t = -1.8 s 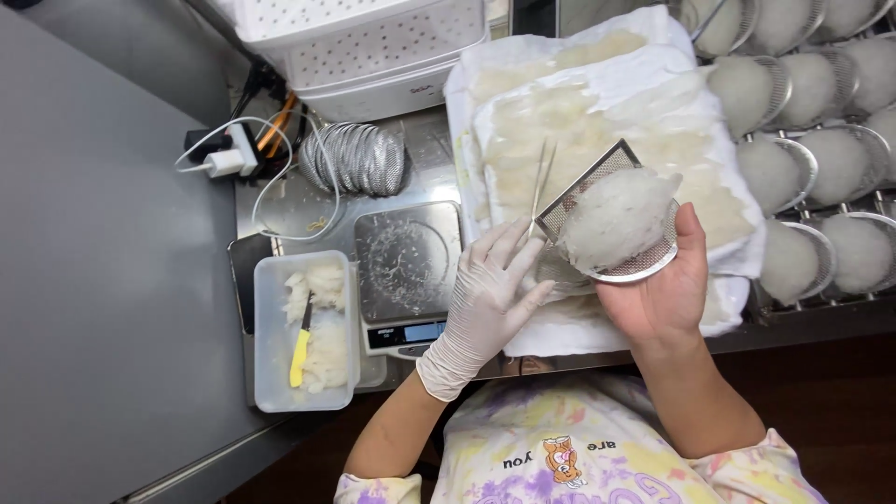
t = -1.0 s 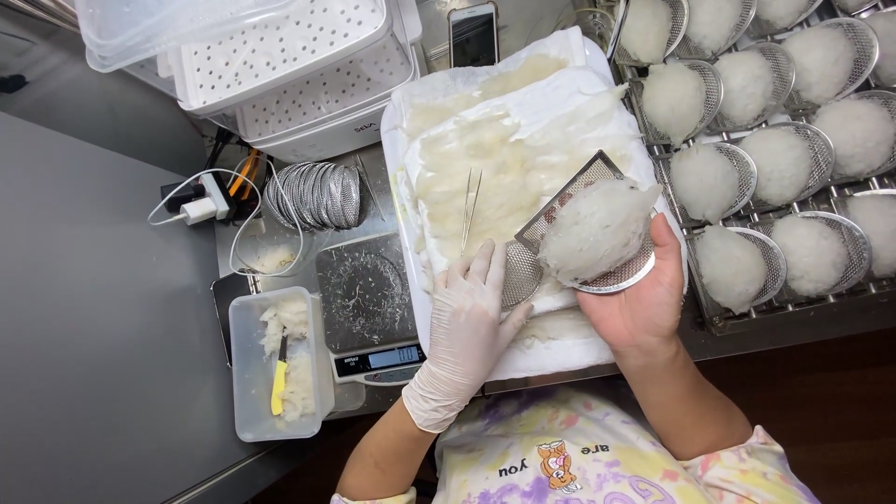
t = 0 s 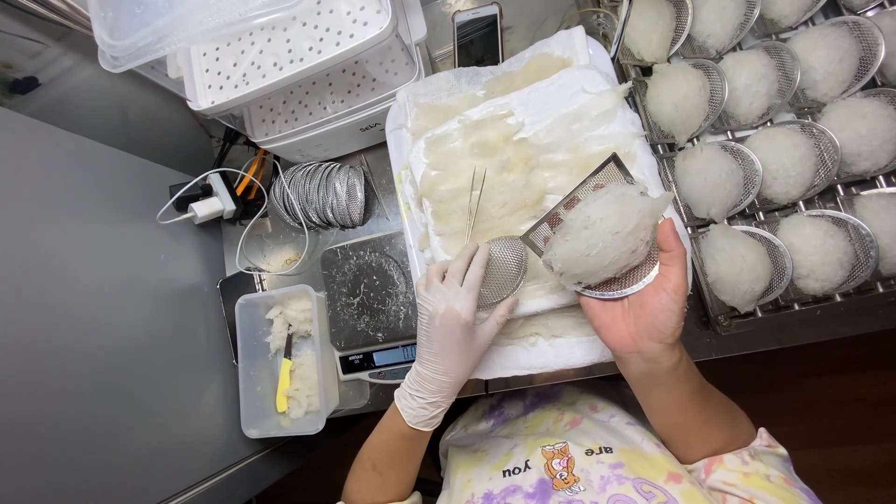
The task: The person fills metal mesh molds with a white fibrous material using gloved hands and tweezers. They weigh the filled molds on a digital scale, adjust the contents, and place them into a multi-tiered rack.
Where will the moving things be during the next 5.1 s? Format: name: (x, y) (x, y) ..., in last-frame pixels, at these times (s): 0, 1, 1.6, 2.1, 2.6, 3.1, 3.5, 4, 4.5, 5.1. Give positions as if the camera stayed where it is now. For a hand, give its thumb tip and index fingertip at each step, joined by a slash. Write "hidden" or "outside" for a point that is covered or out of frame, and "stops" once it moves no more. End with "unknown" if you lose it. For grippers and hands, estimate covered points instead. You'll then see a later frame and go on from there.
metal mesh mold filled with white fibrous material: (599, 232) (573, 242) (569, 240) (561, 241) (558, 240) (600, 239) (617, 240) (605, 237) (610, 236) (612, 233)
domed metal mesh cover: (497, 269) (568, 258) (569, 255) (568, 256) (565, 252) (623, 245) (631, 244) (625, 237) stops
metal tweezers: (475, 207) (475, 207) (475, 207) (475, 207) (475, 207) (475, 207) (479, 230) (549, 233) (552, 245) (570, 303)
left hand: (515, 299)/(486, 244) (578, 304)/(553, 236) (572, 299)/(555, 233) (565, 297)/(549, 234) (560, 294)/(543, 235) (467, 231)/(470, 234) (476, 221)/(471, 229) (516, 270)/(518, 238) (529, 275)/(523, 250) (537, 296)/(541, 279)
right hand: (667, 218)/(626, 187) (618, 244)/(570, 223) (614, 243)/(567, 220) (609, 241)/(564, 218) (555, 270)/(554, 238) (624, 245)/(616, 213) (639, 244)/(628, 207) (624, 243)/(628, 203) (629, 240)/(632, 209) (638, 236)/(638, 211)

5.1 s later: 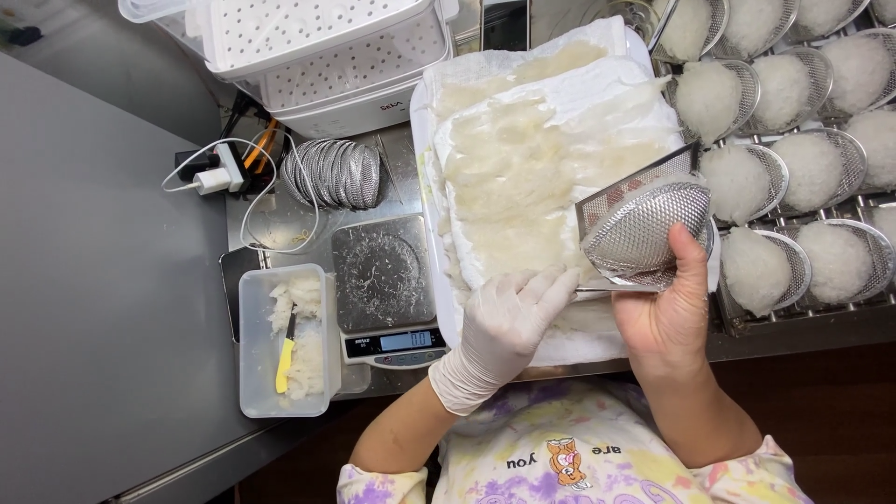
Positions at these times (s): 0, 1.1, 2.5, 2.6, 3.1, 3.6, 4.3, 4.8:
metal mesh mold filled with white fibrous material: (645, 223) (628, 216) (550, 317) (549, 318) (541, 338) (540, 336) (550, 312) (574, 250)
domed metal mesh cover: (645, 231) (629, 224) (559, 318) (559, 320) (547, 338) (548, 337) (560, 315) (568, 259)
metal tweezers: (605, 290) (558, 265) hidden hidden hidden hidden hidden (526, 234)
left hand: (568, 282)/(575, 264) (535, 269)/(536, 254) (530, 236)/(535, 236) (525, 239)/(532, 242) (541, 271)/(524, 271) (540, 261)/(526, 259) (517, 247)/(514, 238) (502, 262)/(501, 245)
right hand: (674, 226)/(673, 202) (652, 217)/(650, 191) (544, 347)/(535, 320) (539, 344)/(538, 309) (541, 358)/(533, 341) (539, 362)/(538, 335) (534, 337)/(542, 292) (563, 277)/(576, 243)

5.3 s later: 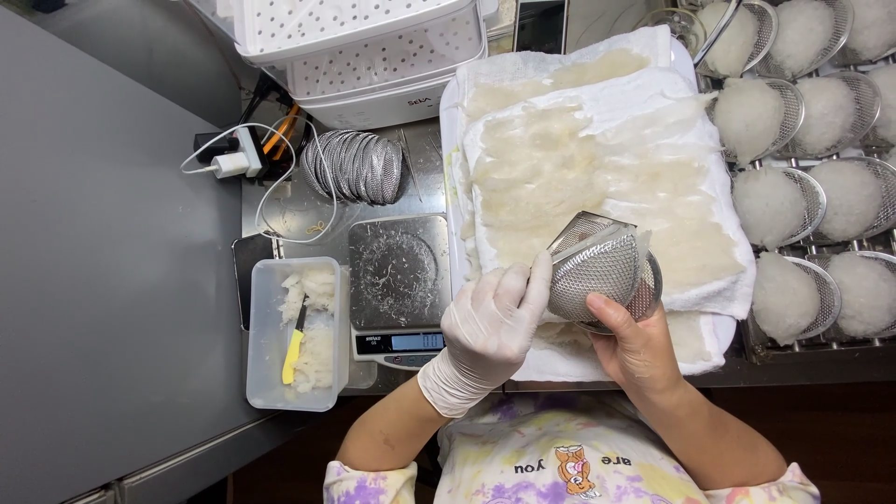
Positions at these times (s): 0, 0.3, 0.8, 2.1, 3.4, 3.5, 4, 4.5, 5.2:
metal mesh mold filled with white fibrous material: (602, 269) (603, 274) (611, 269) (618, 263) (642, 239) (638, 239) (631, 240) (613, 241) (545, 346)
domed metal mesh cover: (594, 276) (595, 279) (604, 278) (618, 273) (646, 249) (641, 247) (632, 250) (617, 250) (553, 346)
metal tweezers: (577, 246) (590, 242) (582, 254) (580, 250) (596, 297) (602, 312) (597, 294) (588, 320) hidden
left hand: (532, 271)/(549, 259) (535, 263)/(553, 253) (529, 285)/(549, 271) (535, 279)/(550, 266) (550, 297)/(559, 289) (562, 297)/(571, 299) (566, 295)/(566, 289) (540, 327)/(555, 321) (540, 293)/(530, 289)
right hand: (585, 294)/(602, 262) (587, 298)/(603, 263) (598, 294)/(617, 260) (621, 282)/(639, 240) (668, 246)/(670, 219) (664, 245)/(663, 219) (651, 245)/(655, 217) (626, 250)/(629, 222) (552, 368)/(549, 356)

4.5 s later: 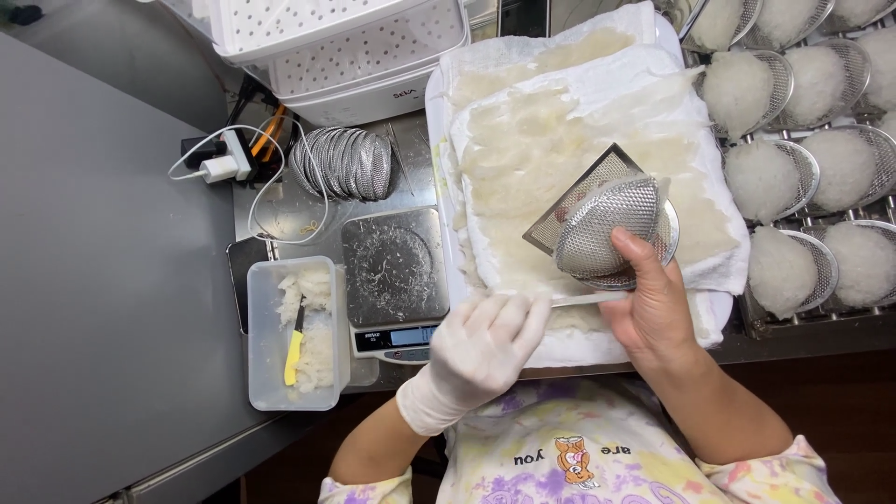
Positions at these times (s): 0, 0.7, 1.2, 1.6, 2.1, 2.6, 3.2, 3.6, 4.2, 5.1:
metal mesh mold filled with white fibrous material: (603, 221) (540, 330) (546, 339) (548, 333) (574, 265) (577, 253) (590, 244) (601, 239) (686, 223) (593, 235)
domed metal mesh cover: (608, 230) (548, 330) (556, 340) (560, 333) (576, 269) (572, 261) (593, 253) (604, 246) (689, 232) (595, 245)
metal tweezers: (580, 300) hidden hidden hidden (496, 258) (517, 255) (519, 264) (535, 267) (550, 231) (500, 265)
left hand: (532, 309)/(547, 303) (530, 276)/(521, 273) (530, 289)/(517, 281) (519, 271)/(513, 268) (471, 282)/(480, 271) (499, 273)/(513, 265) (512, 287)/(513, 273) (530, 275)/(532, 263) (525, 245)/(519, 250) (595, 282)/(581, 224)
right hand: (617, 229)/(619, 201) (548, 351)/(545, 339) (560, 358)/(556, 348) (557, 353)/(552, 338) (573, 296)/(575, 267) (564, 283)/(578, 251) (595, 260)/(609, 226) (612, 247)/(627, 208) (708, 240)/(714, 197) (626, 244)/(599, 222)

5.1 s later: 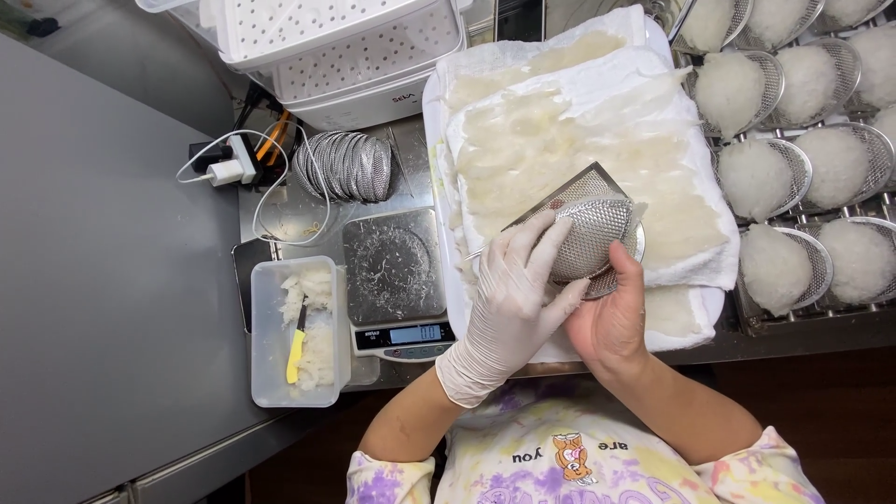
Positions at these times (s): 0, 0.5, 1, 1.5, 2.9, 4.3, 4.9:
metal mesh mold filled with white fibrous material: (584, 230) (593, 232) (577, 234) (572, 238) (568, 240) (598, 229) (607, 245)
domed metal mesh cover: (584, 238) (521, 236) (579, 265) (572, 259) (569, 269) (459, 281) (530, 297)
left hand: (584, 273)/(568, 216) (532, 276)/(479, 215) (555, 281)/(578, 256) (559, 282)/(575, 246) (556, 290)/(573, 260) (474, 318)/(432, 272) (542, 340)/(505, 274)
right hand: (616, 238)/(589, 216) (647, 228)/(609, 195) (635, 239)/(593, 209) (631, 242)/(587, 210) (628, 235)/(576, 214) (667, 211)/(617, 186) (672, 245)/(633, 204)

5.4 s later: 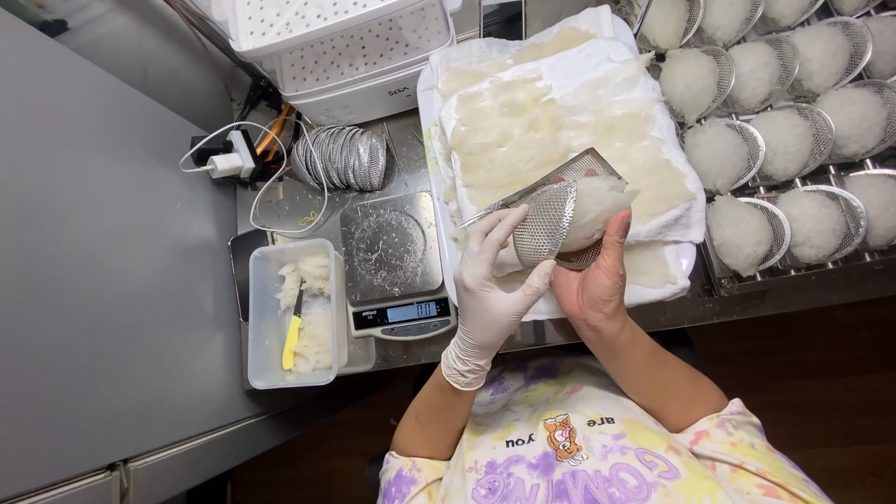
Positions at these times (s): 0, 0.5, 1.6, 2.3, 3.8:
metal mesh mold filled with white fibrous material: (582, 210) (573, 203) (584, 186) (576, 200) (624, 194)
domed metal mesh cover: (545, 224) (472, 208) (447, 221) (530, 214) (532, 182)
left hand: (553, 259)/(522, 204) (484, 245)/(448, 198) (464, 256)/(425, 210) (540, 253)/(505, 196) (577, 196)/(582, 184)
right hand: (625, 209)/(594, 174) (635, 187)/(592, 163) (661, 161)/(596, 144) (637, 172)/(569, 155) (681, 164)/(629, 160)

